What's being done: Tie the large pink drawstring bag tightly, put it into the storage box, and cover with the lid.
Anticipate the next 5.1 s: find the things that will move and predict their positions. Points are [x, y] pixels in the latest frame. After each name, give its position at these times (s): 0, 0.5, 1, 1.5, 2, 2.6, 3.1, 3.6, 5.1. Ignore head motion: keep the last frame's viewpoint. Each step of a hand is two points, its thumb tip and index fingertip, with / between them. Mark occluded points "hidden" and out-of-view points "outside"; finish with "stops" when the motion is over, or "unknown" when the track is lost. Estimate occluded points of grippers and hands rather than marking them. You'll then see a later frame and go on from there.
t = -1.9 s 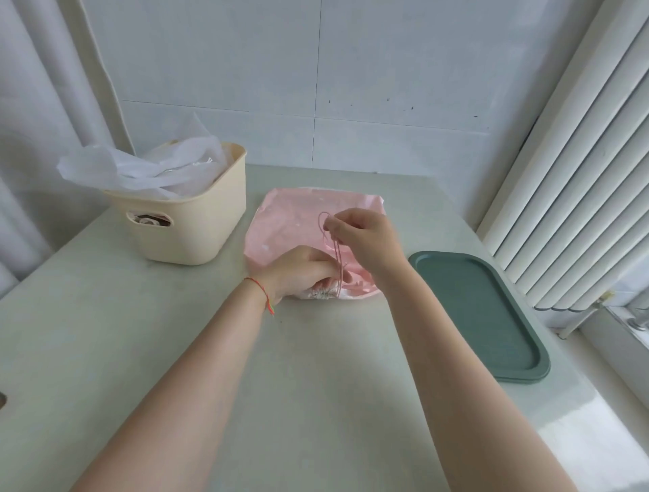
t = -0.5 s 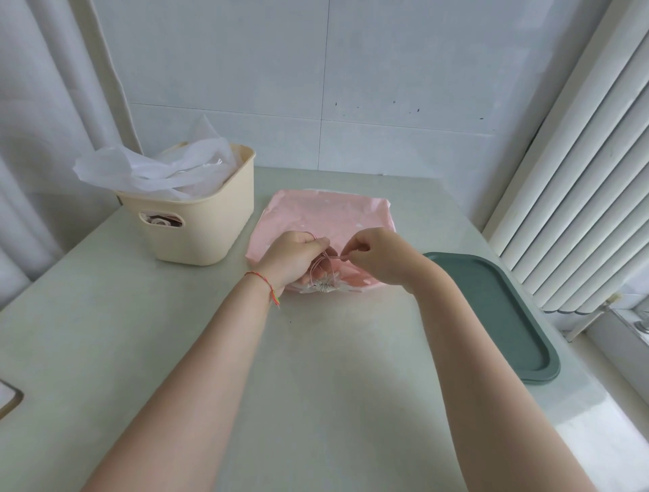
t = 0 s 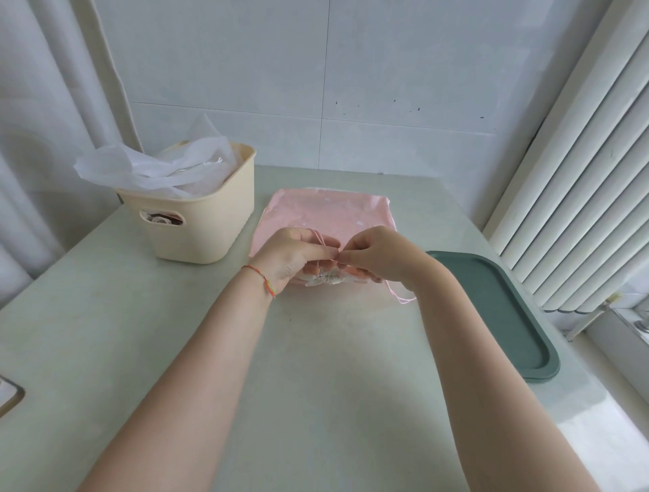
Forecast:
left hand: [337, 254]/[338, 249] [318, 236]/[328, 228] [330, 239]/[333, 232] [326, 246]/[327, 249] [308, 237]/[306, 249] [302, 231]/[306, 232] [335, 308]/[344, 301] [332, 275]/[328, 291] [335, 247]/[341, 263]
right hand: [338, 257]/[346, 271] [345, 249]/[338, 238] [336, 250]/[335, 235] [391, 220]/[378, 216] [356, 252]/[361, 260] [352, 251]/[352, 247] [358, 257]/[357, 256] [357, 250]/[357, 252] [357, 239]/[352, 199]

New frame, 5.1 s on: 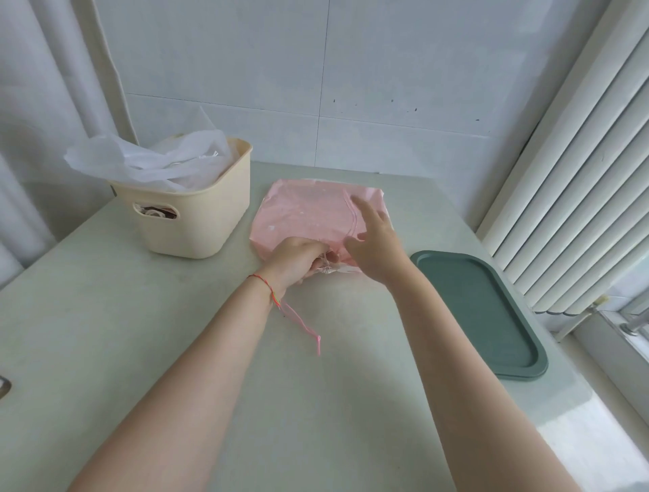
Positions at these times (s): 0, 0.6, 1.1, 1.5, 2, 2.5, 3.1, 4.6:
pink drawstring bag: [318, 221] [317, 218] [321, 213] [324, 215] [326, 214] [337, 218] [337, 220] [327, 246]
left hand: [330, 244]/[336, 260] [317, 243]/[319, 254] [324, 244]/[320, 239] [326, 241]/[319, 244] [331, 248]/[329, 250] [331, 245]/[333, 245] [338, 250]/[334, 251] [300, 242]/[294, 250]
right hand: [353, 236]/[349, 197] [340, 251]/[346, 249] [326, 255]/[329, 247] [336, 241]/[333, 236] [342, 238]/[332, 237] [346, 253]/[351, 265] [345, 252]/[340, 258] [369, 250]/[382, 240]

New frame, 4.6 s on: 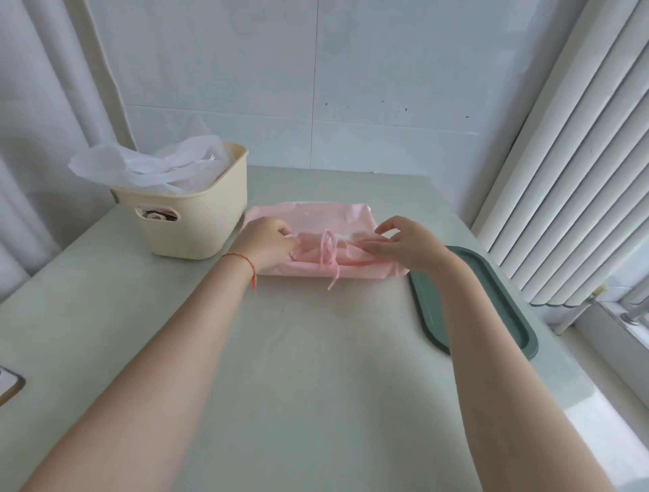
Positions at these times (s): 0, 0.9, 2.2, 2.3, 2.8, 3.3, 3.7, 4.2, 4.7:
pink drawstring bag: [322, 241] [324, 271] [318, 259] [321, 257] [318, 266] [318, 270] [331, 242] [381, 180] [378, 151]
cream storage box: [190, 212] [190, 212] [190, 212] [190, 212] [190, 212] [190, 212] [190, 212] [228, 222] [295, 235]
white translucent plastic bag: [161, 164] [161, 164] [161, 164] [161, 164] [161, 164] [161, 164] [161, 164] [161, 164] [288, 192]
left hand: [296, 239]/[291, 246] [305, 259]/[306, 264] [302, 228]/[290, 245] [306, 227]/[301, 234] [310, 240]/[314, 237] [307, 248]/[307, 237] [224, 200]/[223, 168] [278, 199]/[302, 177] [270, 122]/[278, 135]
right hand: [363, 243]/[376, 233] [350, 260]/[352, 256] [319, 235]/[333, 239] [325, 226]/[337, 234] [331, 255]/[326, 240] [321, 251]/[332, 262] [319, 231]/[335, 234] [391, 155]/[392, 143] [389, 128]/[372, 138]

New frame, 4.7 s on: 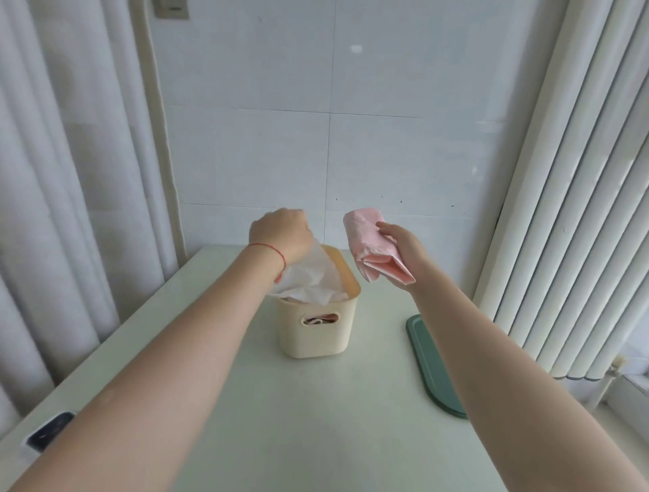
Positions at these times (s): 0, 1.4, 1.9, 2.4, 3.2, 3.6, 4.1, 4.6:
pink drawstring bag: [373, 246] [308, 275] [311, 272] [304, 272] [324, 296] [335, 287] stops
green box lid: [436, 367] [436, 367] [436, 367] [436, 367] [436, 367] [510, 378] [434, 280] [350, 220]
left hand: [298, 230]/[302, 236] [297, 299]/[313, 284] [315, 277]/[309, 287] [305, 301]/[314, 269] [331, 260]/[345, 268] [407, 295]/[412, 305] [366, 262]/[372, 270] [323, 236]/[332, 234]
right hand: [380, 231]/[369, 236] [308, 285]/[309, 276] [312, 299]/[312, 255] [304, 307]/[309, 284] [407, 279]/[405, 283] [420, 372]/[438, 369] [417, 293]/[415, 291] [341, 259]/[329, 237]

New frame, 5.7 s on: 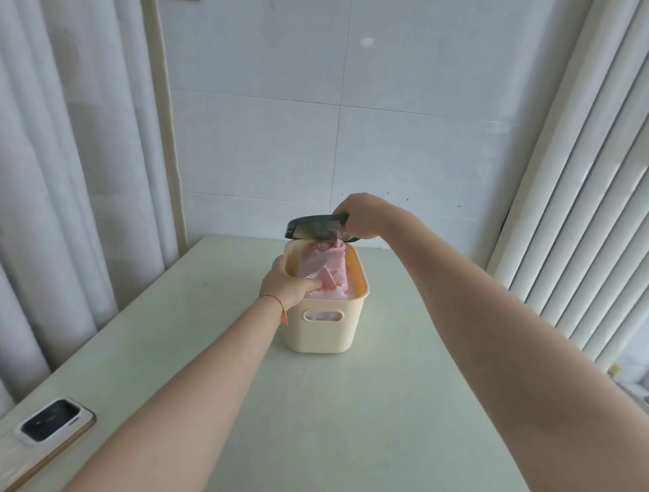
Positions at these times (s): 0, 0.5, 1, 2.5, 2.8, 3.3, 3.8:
pink drawstring bag: [323, 269] [314, 290] hidden hidden hidden hidden hidden
green box lid: [319, 227] [319, 260] [325, 268] [315, 265] [315, 260] [328, 264] [324, 265]
left hand: [330, 280]/[299, 265] [294, 262]/[302, 257] [297, 273]/[296, 256] [275, 255]/[297, 248] [280, 252]/[294, 250] [310, 253]/[302, 266] [314, 262]/[303, 262]
right hand: [354, 223]/[343, 235] [327, 292]/[329, 280] [335, 271]/[335, 274] [349, 251]/[347, 241] [339, 243]/[337, 239] [359, 255]/[363, 261] [352, 256]/[353, 244]

